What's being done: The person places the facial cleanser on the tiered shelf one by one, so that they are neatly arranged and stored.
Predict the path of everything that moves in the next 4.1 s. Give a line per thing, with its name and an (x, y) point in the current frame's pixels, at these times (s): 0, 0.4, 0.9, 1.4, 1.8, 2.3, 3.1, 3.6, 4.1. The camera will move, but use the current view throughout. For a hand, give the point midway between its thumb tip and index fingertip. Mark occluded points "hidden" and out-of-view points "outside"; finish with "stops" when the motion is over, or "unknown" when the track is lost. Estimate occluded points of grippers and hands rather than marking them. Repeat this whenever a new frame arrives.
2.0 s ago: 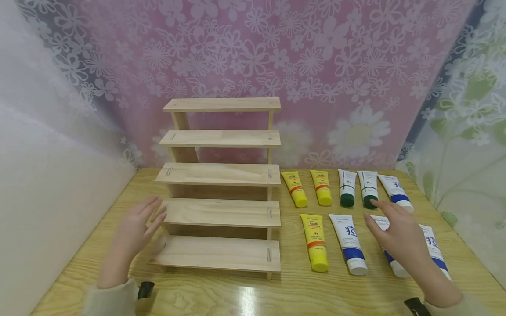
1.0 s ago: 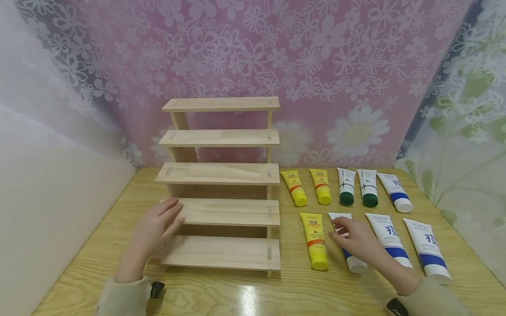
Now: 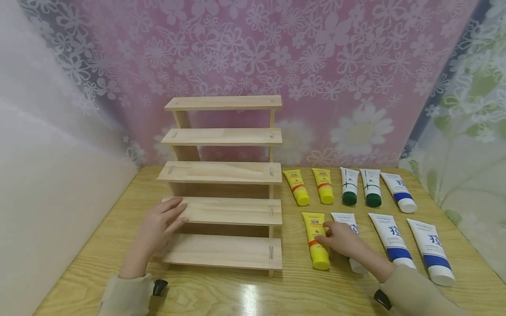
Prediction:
large yellow cleanser tube: (316, 240) (314, 239) (312, 238) (312, 237) (312, 226) (312, 200) (304, 160) (280, 141) (261, 121)
right hand: (323, 232) (321, 229) (319, 233) (318, 234) (318, 221) (319, 196) (309, 159) (286, 141) (266, 122)

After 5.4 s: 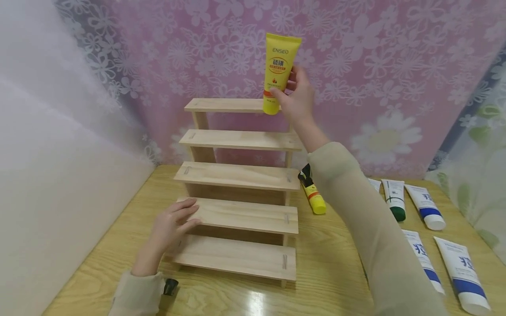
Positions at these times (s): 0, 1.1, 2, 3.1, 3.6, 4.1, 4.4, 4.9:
large yellow cleanser tube: (277, 74) (266, 71) (242, 71) stops
right hand: (282, 77) (273, 80) (252, 81) (253, 91) (264, 109) (291, 143) (313, 164) (335, 191)

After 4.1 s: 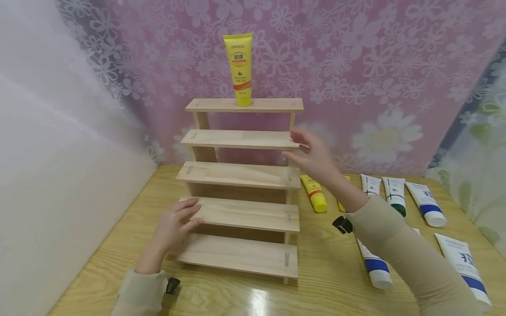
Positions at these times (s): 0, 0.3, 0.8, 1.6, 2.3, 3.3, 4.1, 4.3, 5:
right hand: (291, 142) (313, 163) (335, 189) (361, 216) (379, 237) (378, 243) (374, 246) stops

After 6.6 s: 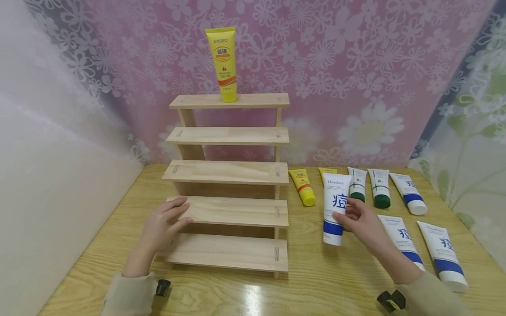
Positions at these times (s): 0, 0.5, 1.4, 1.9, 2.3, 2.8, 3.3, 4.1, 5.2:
white and blue cleanser tube: (335, 208) (325, 198) (312, 178) (299, 165) (282, 159) (265, 149) (246, 139) (222, 113) (208, 104)
right hand: (342, 204) (331, 196) (318, 178) (304, 167) (289, 159) (272, 151) (252, 139) (230, 115) (216, 106)

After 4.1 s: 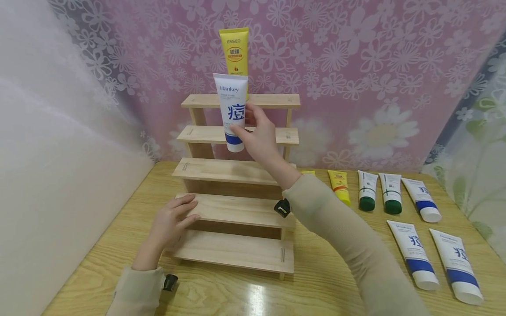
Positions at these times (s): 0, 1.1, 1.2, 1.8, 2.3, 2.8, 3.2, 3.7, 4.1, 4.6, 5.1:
white and blue cleanser tube: (233, 113) (220, 104) (219, 103) (219, 104) (215, 103) (209, 102) stops
right hand: (241, 115) (227, 106) (228, 105) (229, 112) (225, 114) (220, 112) (221, 112) (229, 119) (242, 129) (263, 142) (284, 154)

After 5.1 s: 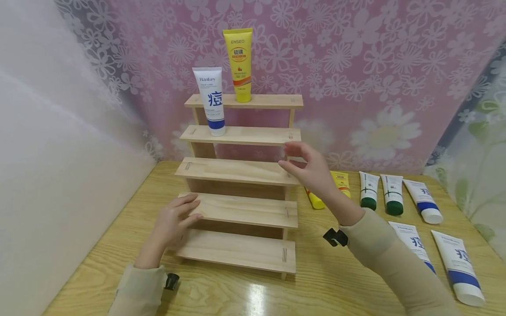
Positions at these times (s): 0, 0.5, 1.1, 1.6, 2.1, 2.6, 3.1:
right hand: (287, 154) (305, 171) (323, 190) (342, 205) (376, 223) (407, 241) (423, 250)

